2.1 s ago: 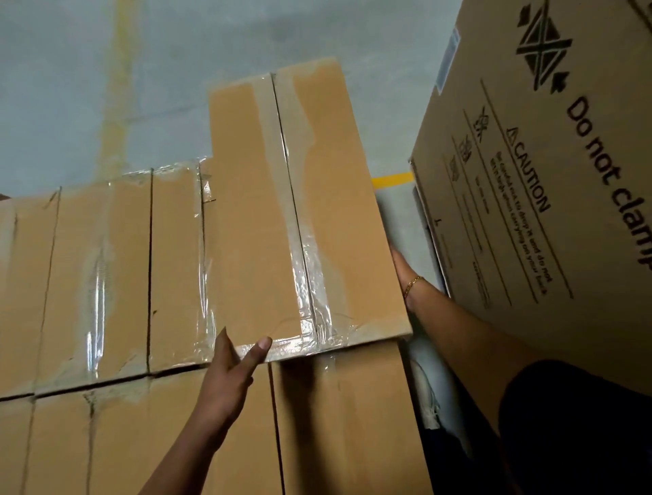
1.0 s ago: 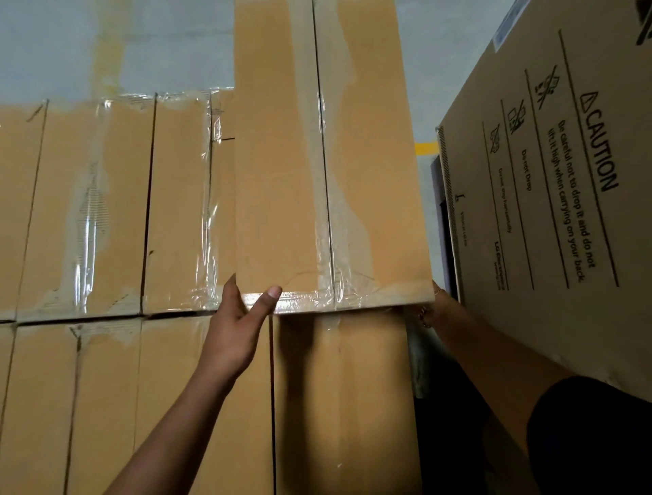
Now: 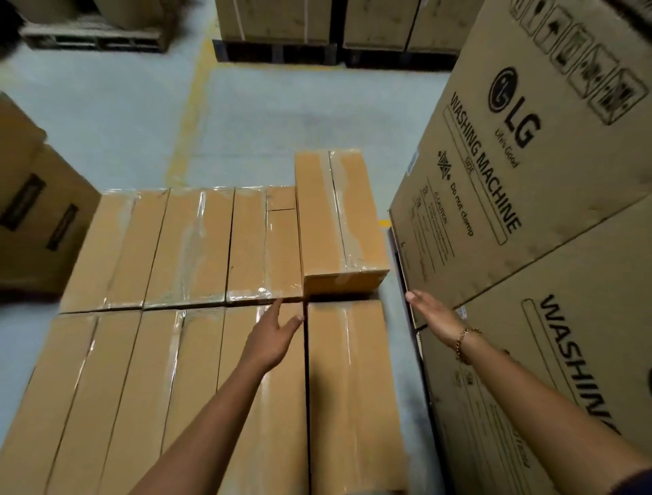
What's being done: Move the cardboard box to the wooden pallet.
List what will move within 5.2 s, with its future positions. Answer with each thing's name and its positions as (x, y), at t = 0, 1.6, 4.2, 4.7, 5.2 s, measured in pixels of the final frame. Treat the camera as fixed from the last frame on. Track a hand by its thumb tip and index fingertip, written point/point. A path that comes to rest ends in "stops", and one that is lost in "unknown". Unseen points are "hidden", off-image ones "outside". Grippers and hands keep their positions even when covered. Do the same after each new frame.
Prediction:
cardboard box with clear tape: (354, 393) (345, 376) hidden hidden (352, 386)
left hand: (301, 311)/(280, 294) outside/(302, 465) unknown
right hand: (407, 293)/(410, 292) (392, 476)/(405, 430) unknown

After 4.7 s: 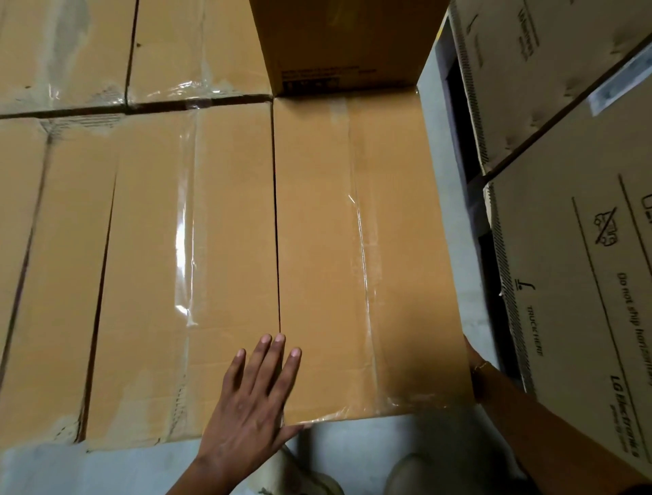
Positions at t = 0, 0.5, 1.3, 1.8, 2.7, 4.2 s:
cardboard box with clear tape: hidden (367, 251) (365, 232) stops

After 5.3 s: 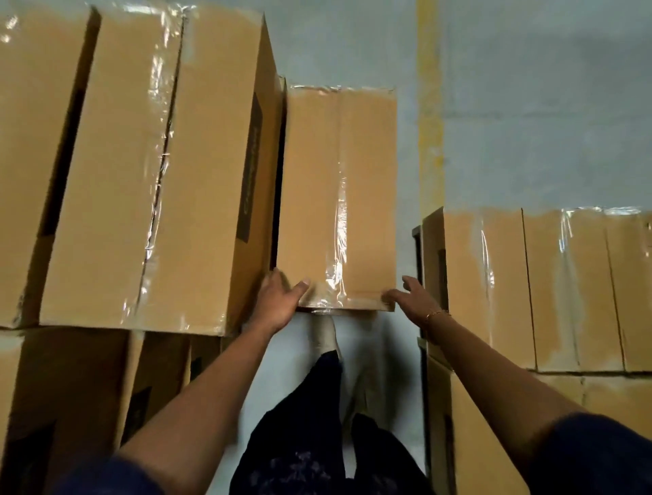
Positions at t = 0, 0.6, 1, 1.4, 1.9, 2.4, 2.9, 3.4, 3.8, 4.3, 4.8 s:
brown Crompton cardboard box: (337, 197) (356, 197) (426, 259) (546, 399) outside outside outside outside outside outside outside
left hand: (308, 278)/(277, 269) (318, 265)/(294, 255) (402, 330)/(361, 302) outside outside outside outside outside outside outside outside
right hand: (384, 289)/(401, 277) (409, 266)/(430, 268) (520, 354)/(538, 343) outside outside outside outside outside outside outside outside

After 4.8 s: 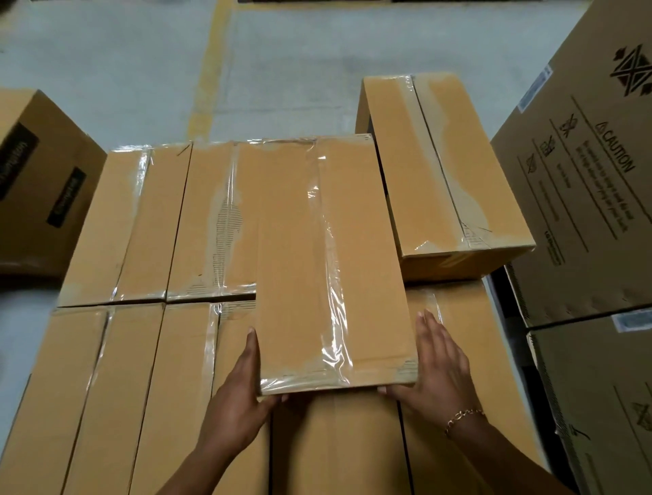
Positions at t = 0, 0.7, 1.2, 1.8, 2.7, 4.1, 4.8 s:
brown Crompton cardboard box: (331, 263) (328, 226) (327, 230) (329, 209) (324, 178) (330, 176) (329, 186)
left hand: (283, 391)/(246, 324) (293, 336)/(252, 278) (289, 339)/(250, 287) (289, 306)/(254, 254) (287, 271)/(257, 223) (273, 296)/(257, 254) unknown
right hand: (377, 388)/(423, 309) (373, 330)/(412, 260) (371, 338)/(406, 281) (373, 301)/(414, 235) (384, 264)/(408, 236) (391, 280)/(406, 244) unknown

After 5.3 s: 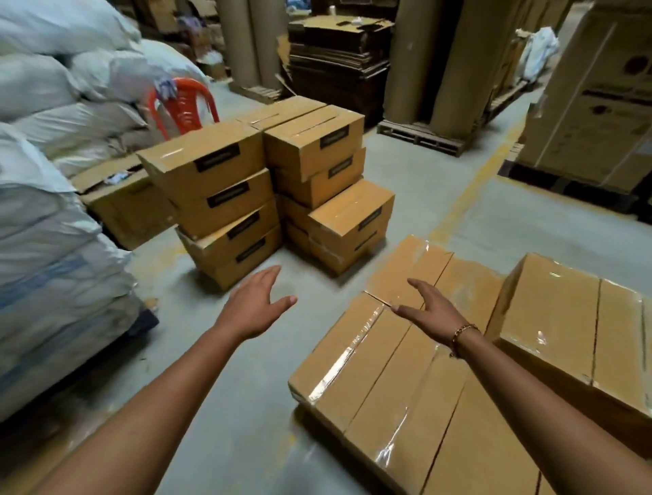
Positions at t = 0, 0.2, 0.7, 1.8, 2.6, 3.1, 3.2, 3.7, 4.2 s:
brown Crompton cardboard box: (351, 214) (351, 214) (351, 214) (351, 214) (352, 223) (354, 224) (355, 221) (372, 222) (381, 243)
left hand: (295, 293)/(280, 262) (253, 277)/(238, 250) (232, 208)/(224, 192) (300, 189)/(298, 190) (322, 217)/(315, 211) (323, 215)/(321, 214) (323, 212)/(322, 211) (336, 208)/(335, 208) (332, 233)/(334, 229)
right hand: (393, 306)/(407, 278) (343, 285)/(360, 260) (295, 221)/(312, 212) (322, 199)/(332, 205) (341, 224)/(346, 233) (346, 227)/(352, 229) (348, 225)/(354, 225) (365, 224)/(378, 234) (365, 254)/(383, 265)

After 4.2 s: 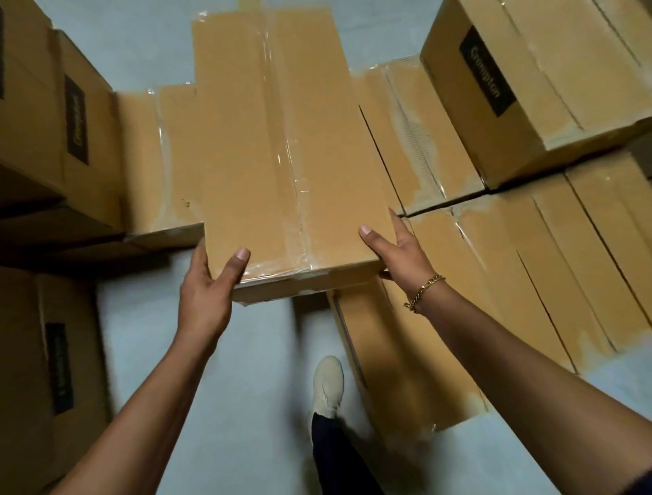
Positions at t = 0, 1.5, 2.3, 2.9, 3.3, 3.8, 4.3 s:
brown Crompton cardboard box: (287, 151) (526, 184) (513, 166) (487, 112) (482, 96) stops
left hand: (243, 250)/(226, 230) (548, 292)/(505, 250) (497, 273)/(469, 233) (463, 202)/(444, 168) (453, 183)/(434, 150) (475, 166)/(434, 145) (454, 165)/(416, 156)
right hand: (363, 224)/(388, 203) (604, 257)/(585, 223) (566, 245)/(588, 190) (540, 177)/(562, 118) (537, 159)/(547, 135) stops

